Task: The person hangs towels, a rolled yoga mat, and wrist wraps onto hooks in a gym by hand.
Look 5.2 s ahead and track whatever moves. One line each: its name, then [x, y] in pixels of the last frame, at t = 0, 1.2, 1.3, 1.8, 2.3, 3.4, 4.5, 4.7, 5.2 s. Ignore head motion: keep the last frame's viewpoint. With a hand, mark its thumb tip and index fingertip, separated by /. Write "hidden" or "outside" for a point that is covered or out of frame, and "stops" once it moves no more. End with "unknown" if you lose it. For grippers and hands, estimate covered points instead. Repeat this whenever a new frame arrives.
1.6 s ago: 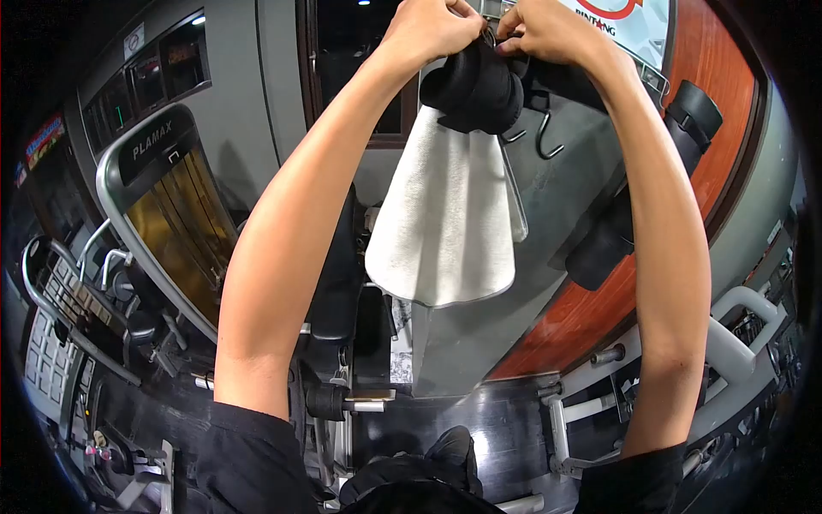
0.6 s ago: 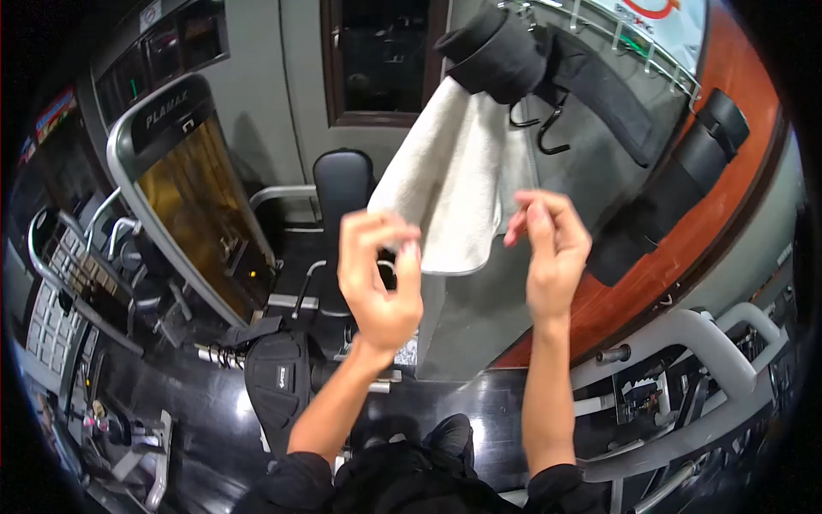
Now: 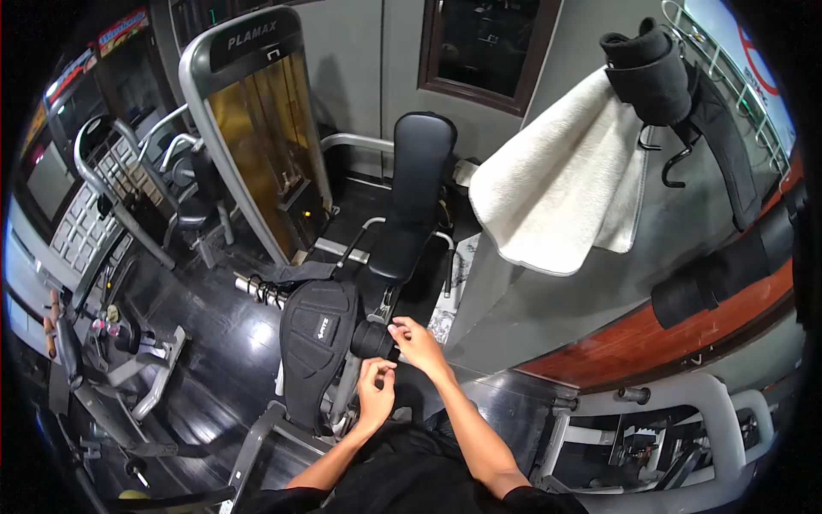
black padded cuff with D-ring: [372, 342] [465, 350] [468, 345] [434, 348] [431, 352] [466, 333] [448, 375] [442, 379] [441, 377]
left hand: [390, 371]/[392, 366] [460, 358]/[460, 343] [460, 338]/[464, 333] [418, 308]/[446, 323] [412, 321]/[435, 342] [441, 329]/[459, 299] [443, 365]/[451, 344] [441, 374]/[451, 352] [456, 384]/[457, 358]
right hand: [391, 328]/[395, 321] [473, 335]/[476, 307] [474, 332]/[476, 306] [450, 397]/[447, 370] [484, 365]/[442, 348] [493, 363]/[487, 337] [473, 395]/[466, 388] stops

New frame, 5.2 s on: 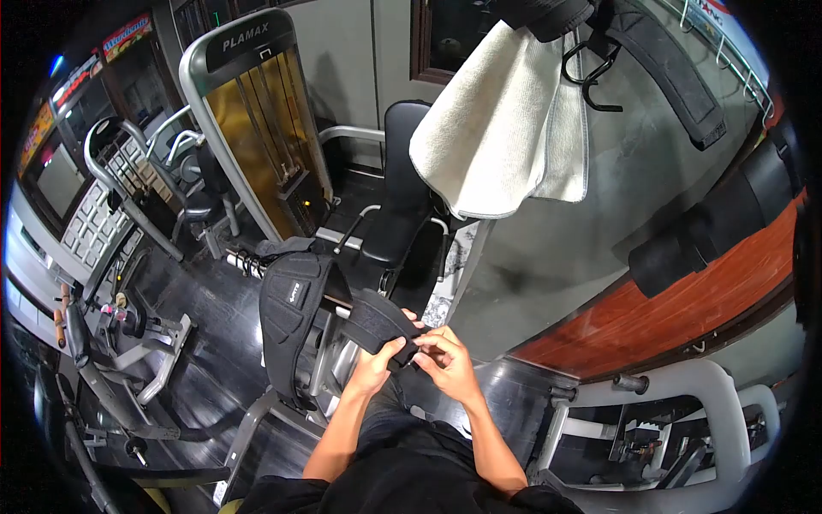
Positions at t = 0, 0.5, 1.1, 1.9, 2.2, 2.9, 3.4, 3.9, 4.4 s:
black padded cuff with D-ring: [380, 328] [396, 332] [396, 328] [412, 339] [404, 334] [437, 341] [442, 347] [455, 350] [459, 350]
left hand: [401, 340]/[405, 315] [415, 358]/[419, 327] [417, 343]/[415, 333] [428, 352]/[428, 345] [423, 348]/[420, 358] [451, 368]/[442, 365] [443, 381]/[441, 372] [435, 381]/[441, 370] [433, 379]/[430, 374]
right hand: [416, 356]/[416, 348] [422, 354]/[424, 350] [458, 375]/[459, 375] [528, 366]/[542, 358] [541, 391]/[547, 367] [516, 366]/[516, 360] [511, 358]/[511, 353] [487, 346]/[491, 343] [471, 332]/[478, 327]

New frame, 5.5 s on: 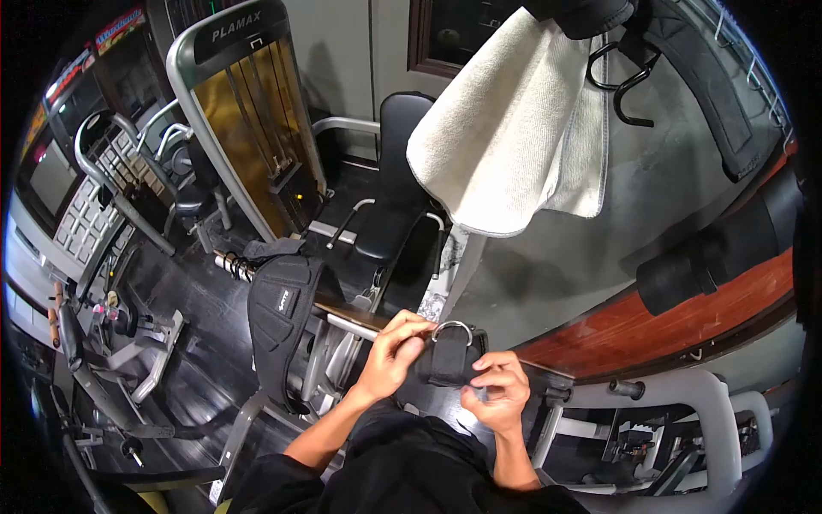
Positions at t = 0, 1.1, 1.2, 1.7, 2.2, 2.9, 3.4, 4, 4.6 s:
black padded cuff with D-ring: [452, 356] [602, 301] [648, 281] [703, 53] [663, 54] [693, 58] stops
left hand: [425, 342]/[435, 326] [627, 245]/[617, 243] [678, 204]/[666, 202] unknown
right hand: [459, 388]/[472, 379] [660, 259]/[641, 248] [710, 225]/[691, 208] unknown

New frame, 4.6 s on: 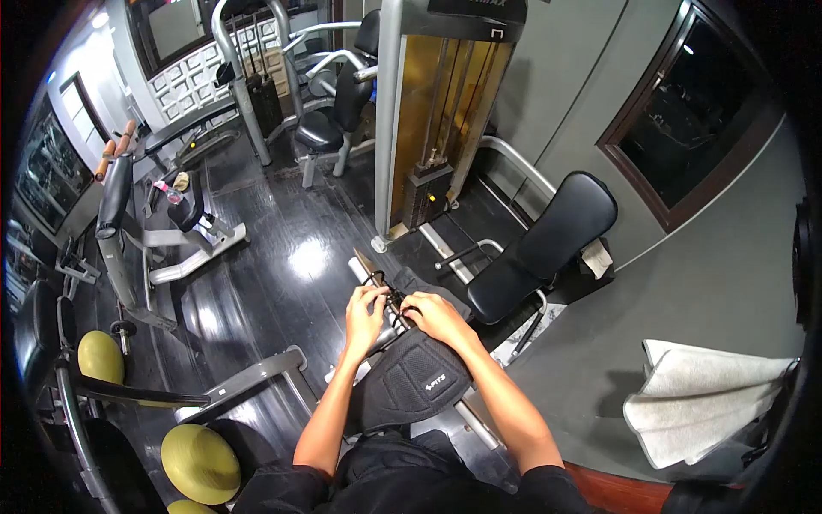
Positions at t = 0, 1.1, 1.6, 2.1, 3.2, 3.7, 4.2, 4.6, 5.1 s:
black wrist strap with metal lifting hooks: [401, 293] [420, 288] [479, 311] [570, 408] hidden hidden hidden hidden hidden
left hand: [382, 298]/[385, 289] [394, 286]/[408, 269] [439, 293]/[439, 268] [564, 387]/[561, 389] unknown
right hand: [409, 314]/[404, 307] [445, 285]/[438, 277] [519, 305]/[516, 302] [615, 422]/[612, 414] unknown

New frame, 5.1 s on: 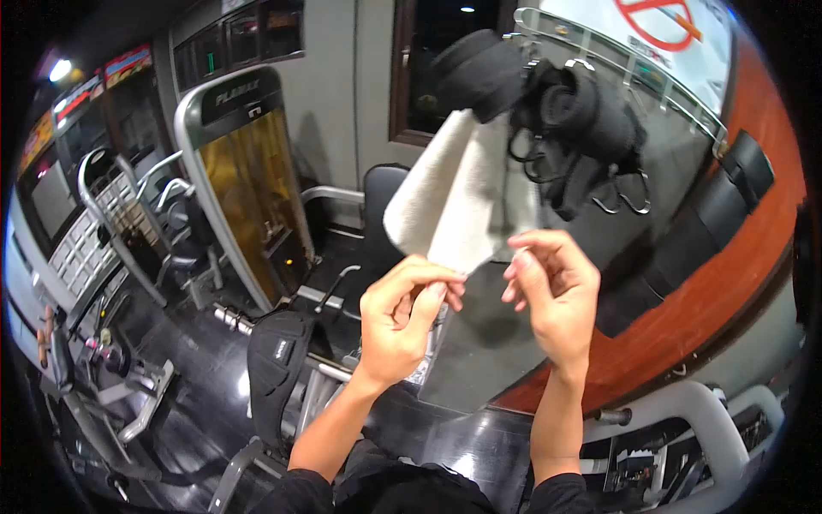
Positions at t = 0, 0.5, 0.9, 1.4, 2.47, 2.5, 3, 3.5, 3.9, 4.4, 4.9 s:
black wrist strap with metal lifting hooks: hidden hidden [237, 315] [241, 317] [238, 259] [239, 258] [238, 261] [324, 294] [390, 307] [498, 335] [625, 280]
left hand: [442, 284]/[460, 278] [252, 322]/[259, 315] [236, 340]/[237, 333] [244, 328]/[244, 326] [238, 327]/[237, 325] [236, 327]/[233, 324] [229, 273]/[216, 254] [300, 280]/[303, 266] [361, 267]/[366, 266] [511, 286]/[506, 283] [668, 218]/[656, 205]
right hand: [518, 258]/[512, 244] [291, 301]/[285, 295] [254, 312]/[252, 309] [242, 313]/[243, 313] [246, 259]/[247, 263] [246, 257]/[247, 261] [262, 239]/[256, 252] [355, 251]/[348, 261] [465, 283]/[451, 286] [523, 306]/[527, 277] [678, 219]/[672, 217]

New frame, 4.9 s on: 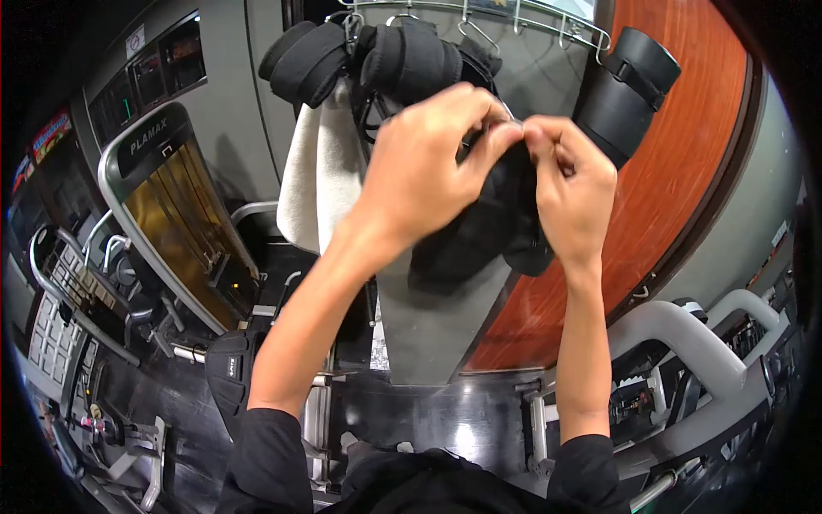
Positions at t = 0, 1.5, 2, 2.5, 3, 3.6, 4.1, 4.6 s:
black wrist strap with metal lifting hooks: [482, 212] [434, 116] [449, 104] stops
black wrist strap with metal lifting hooks: hidden hidden hidden hidden [201, 351] [180, 336] [166, 304] [201, 295]
left hand: [509, 131]/[493, 122] [452, 49]/[448, 39] [240, 274]/[234, 258] [196, 341]/[187, 335] [196, 356]/[198, 357] [169, 335]/[171, 332] [155, 311]/[159, 305] [175, 278]/[182, 276]
right hand: [530, 129]/[526, 131] [476, 51]/[474, 34] [295, 258]/[293, 231] [205, 305]/[202, 299] [210, 351]/[209, 350] [185, 326]/[185, 328] [169, 273]/[166, 282] [245, 267]/[238, 274]

